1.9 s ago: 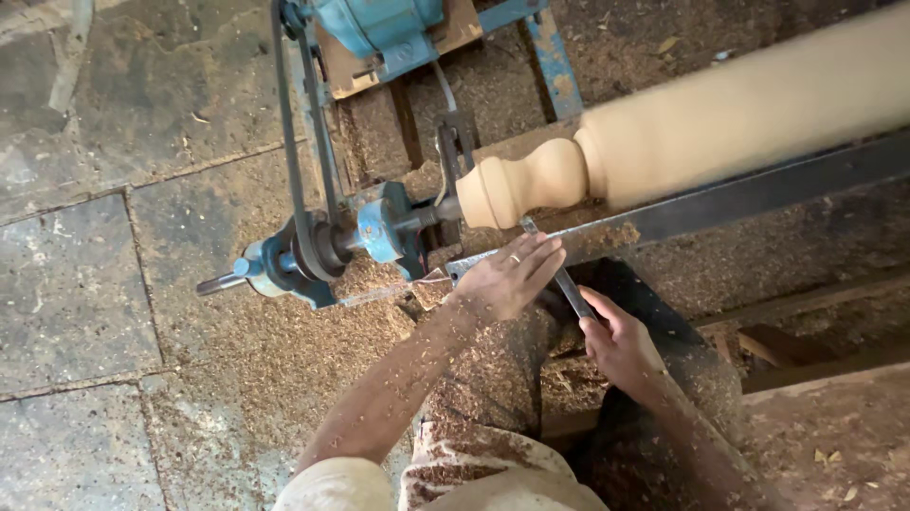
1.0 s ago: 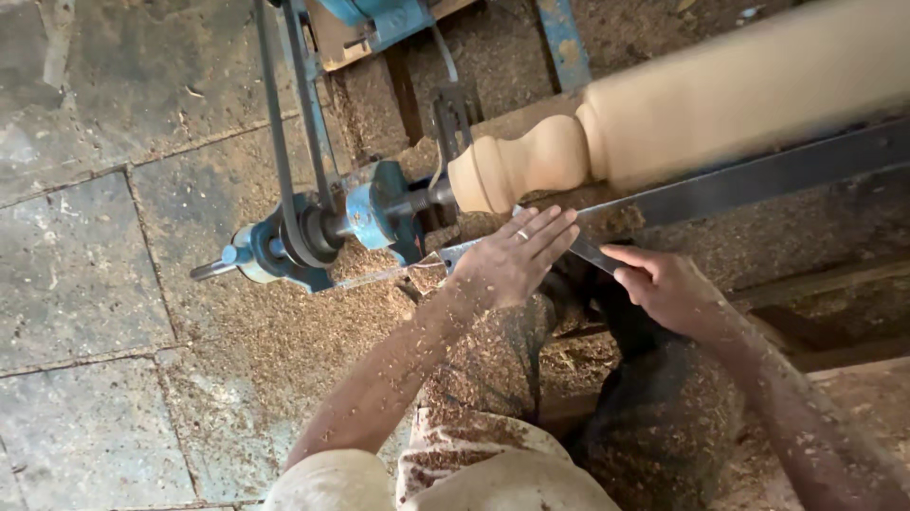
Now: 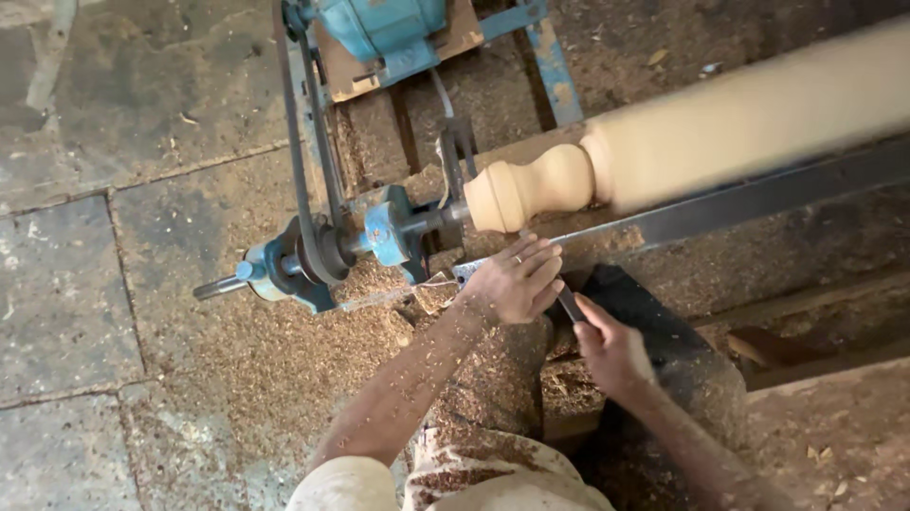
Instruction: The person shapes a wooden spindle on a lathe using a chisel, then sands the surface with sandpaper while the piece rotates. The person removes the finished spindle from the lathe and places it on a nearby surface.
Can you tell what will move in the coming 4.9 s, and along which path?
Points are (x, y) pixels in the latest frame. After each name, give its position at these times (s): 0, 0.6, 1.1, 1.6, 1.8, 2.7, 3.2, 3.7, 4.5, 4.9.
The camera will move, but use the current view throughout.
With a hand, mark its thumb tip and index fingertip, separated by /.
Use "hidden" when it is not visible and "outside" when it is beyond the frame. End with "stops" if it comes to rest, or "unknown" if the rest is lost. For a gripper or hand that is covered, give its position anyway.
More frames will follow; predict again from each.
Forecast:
narrow steel chisel: (564, 297) (525, 326) (507, 326) (504, 325) (508, 323) (520, 324) (539, 315) (552, 306) (570, 291) (572, 283)
left hand: (559, 284)/(556, 257) (521, 299)/(539, 270) (520, 290)/(532, 266) (513, 289)/(528, 261) (512, 294)/(529, 264) (517, 287)/(534, 260) (523, 283)/(539, 257) (525, 289)/(548, 257) (529, 284)/(558, 253) (525, 286)/(560, 252)
right hand: (578, 325)/(579, 294) (528, 328)/(524, 310) (501, 330)/(524, 301) (497, 327)/(519, 297) (504, 322)/(522, 293) (515, 322)/(529, 292) (533, 324)/(543, 295) (552, 323)/(553, 289) (578, 312)/(571, 280) (586, 307)/(577, 276)

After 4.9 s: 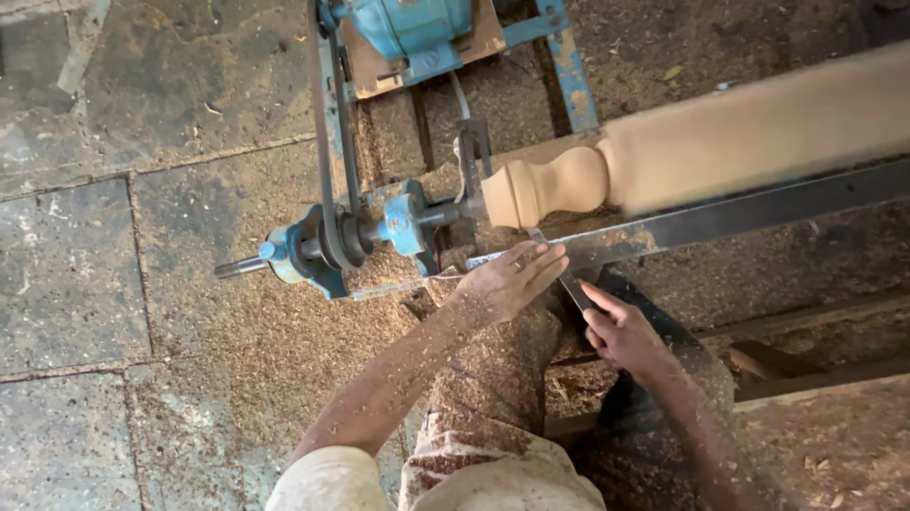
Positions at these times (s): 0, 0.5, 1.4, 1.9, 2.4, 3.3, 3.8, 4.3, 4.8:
narrow steel chisel: (574, 291) (584, 281) (585, 305) (581, 291) (564, 303) (557, 307) (577, 287) (585, 278) (567, 292)
left hand: (528, 290)/(564, 259) (526, 298)/(566, 256) (533, 290)/(571, 264) (539, 301)/(571, 257) (546, 291)/(560, 261) (549, 293)/(557, 258) (544, 296)/(566, 251) (545, 295)/(566, 249) (550, 288)/(560, 252)
right hand: (586, 315)/(579, 285) (599, 301)/(587, 275) (588, 325)/(577, 307) (589, 308)/(579, 278) (568, 321)/(565, 288) (559, 324)/(558, 292) (591, 306)/(577, 276) (602, 293)/(584, 264) (577, 314)/(570, 281)

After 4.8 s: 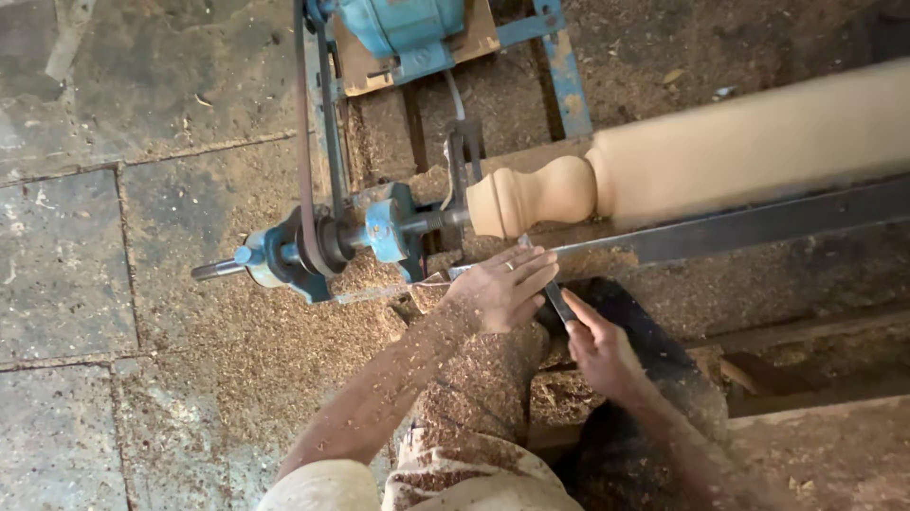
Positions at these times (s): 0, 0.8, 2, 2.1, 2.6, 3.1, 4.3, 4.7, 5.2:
narrow steel chisel: (559, 304) (487, 347) (477, 341) (476, 341) (474, 338) (475, 346) (455, 341) (484, 342) (586, 416)
left hand: (541, 301)/(552, 263) (523, 296)/(529, 271) (510, 296)/(521, 268) (509, 295)/(521, 267) (508, 291)/(521, 266) (502, 294)/(516, 269) (488, 293)/(511, 267) (494, 290)/(515, 262) (480, 238)/(467, 198)
right hand: (568, 326)/(563, 291) (496, 339)/(512, 308) (483, 340)/(509, 307) (485, 339)/(509, 307) (483, 338)/(506, 308) (484, 332)/(502, 305) (476, 321)/(488, 310) (498, 323)/(500, 315) (649, 466)/(663, 451)

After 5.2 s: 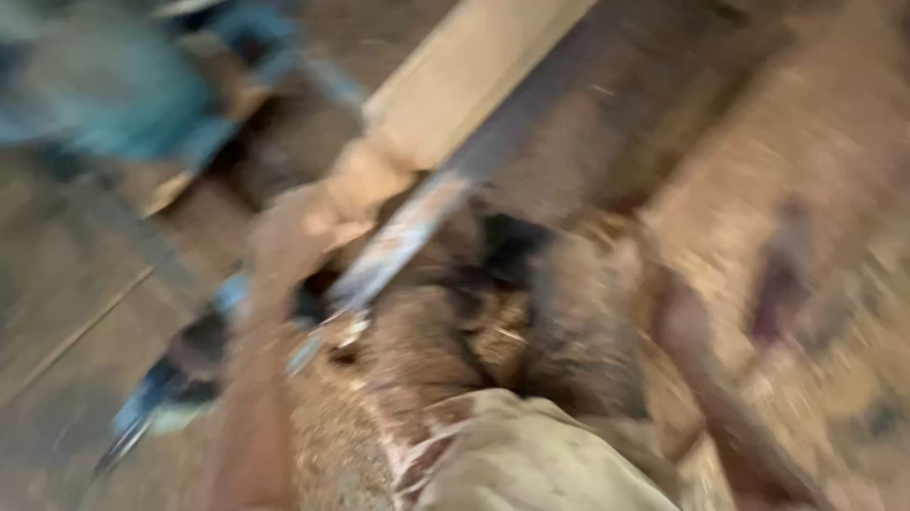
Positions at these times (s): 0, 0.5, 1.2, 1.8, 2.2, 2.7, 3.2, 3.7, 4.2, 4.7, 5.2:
narrow steel chisel: (527, 268) (638, 260) stops
wide blue chisel with wooden handle: hidden (775, 245) (401, 302) (353, 289) (347, 285) (347, 293) (349, 291) (350, 290) (354, 291) (402, 258) (412, 198)
left hand: (339, 216)/(305, 195) (300, 255)/(257, 228) (363, 284)/(353, 258) (367, 282)/(354, 251) (363, 280)/(353, 250) (360, 284)/(351, 252) (360, 281)/(351, 251) (361, 284)/(349, 253) (358, 284)/(348, 254) (375, 283)/(381, 239) (388, 268)/(398, 220)
right hand: (620, 281)/(621, 262) (756, 284)/(772, 278) (458, 337)/(457, 307) (408, 335)/(416, 284) (403, 336)/(405, 285) (400, 340)/(404, 294) (400, 340)/(407, 292) (403, 341)/(408, 296) (405, 341)/(409, 295) (449, 298)/(444, 257) (486, 225)/(461, 198)

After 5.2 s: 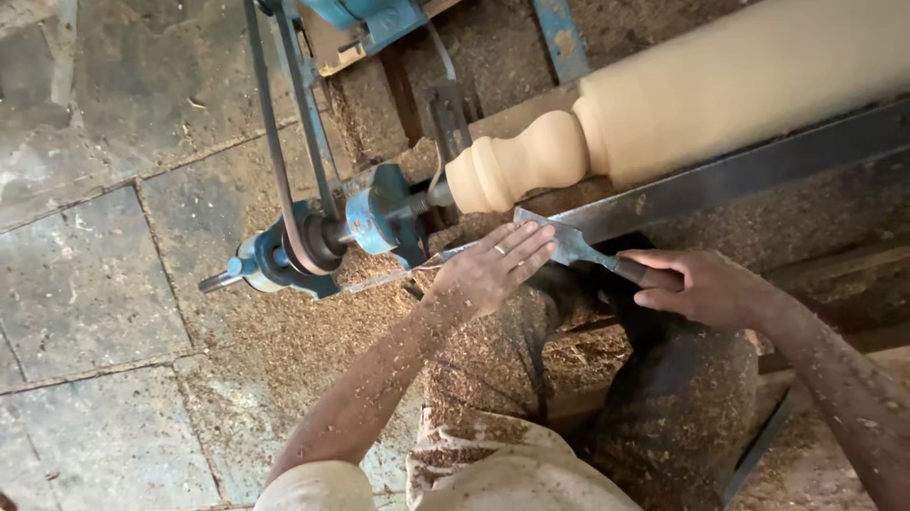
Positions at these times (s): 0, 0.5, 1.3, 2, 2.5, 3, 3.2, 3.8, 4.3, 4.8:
wide blue chisel with wooden handle: (594, 257) (591, 250) (537, 292) (491, 321) (766, 443) (834, 482) stops
long dark round-nosed chisel: hidden hidden hidden hidden hidden hidden hidden (561, 301) (541, 274) (545, 275)
left hand: (510, 276)/(551, 242) (514, 273)/(541, 236) (517, 272)/(518, 237) (506, 260)/(505, 235) (471, 220)/(450, 176) (511, 271)/(472, 214) (611, 340)/(622, 293) (499, 283)/(529, 250) (500, 252)/(510, 220) (503, 250)/(511, 218)
right hand: (634, 304)/(623, 254) (636, 310)/(619, 254) (562, 352)/(577, 301) (492, 357)/(530, 314) (718, 472)/(742, 471) (651, 474)/(672, 466) (655, 445)/(645, 448) (585, 343)/(582, 340) (571, 328)/(570, 284) (571, 326)/(571, 284)

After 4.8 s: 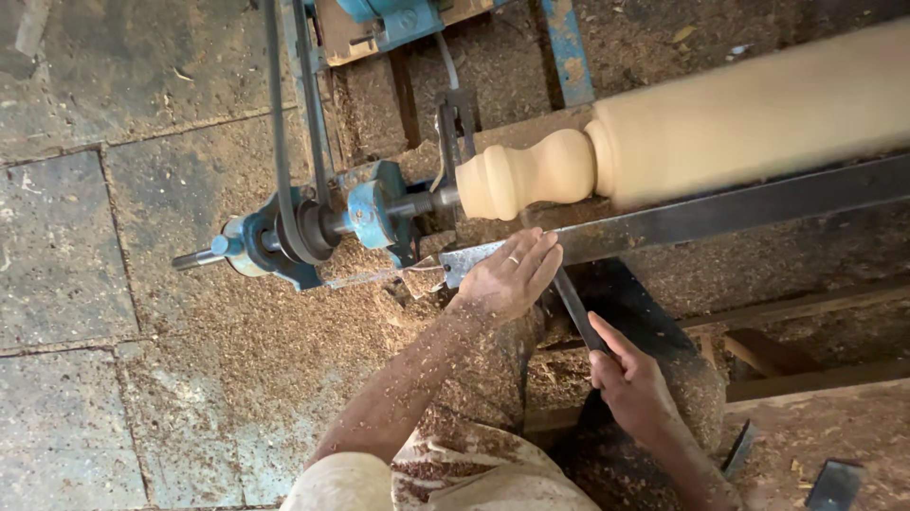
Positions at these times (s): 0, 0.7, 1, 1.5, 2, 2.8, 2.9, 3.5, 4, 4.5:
long dark round-nosed chisel: (574, 305) (569, 305) (564, 309) (552, 316) (539, 317) (551, 313) (555, 313) (570, 311) (579, 306) (588, 301)
left hand: (537, 277)/(552, 247) (535, 273)/(549, 241) (532, 278)/(548, 244) (533, 276)/(543, 245) (544, 277)/(541, 246) (540, 282)/(569, 253) (542, 282)/(576, 253) (549, 277)/(574, 249) (554, 273)/(575, 244) (555, 270)/(578, 242)
right hand: (593, 357)/(592, 315) (585, 350)/(586, 310) (576, 352)/(579, 313) (555, 356)/(562, 319) (536, 357)/(547, 322) (539, 359)/(555, 325) (546, 359)/(561, 326) (568, 358)/(580, 322) (583, 356)/(595, 316) (598, 351)/(604, 310)

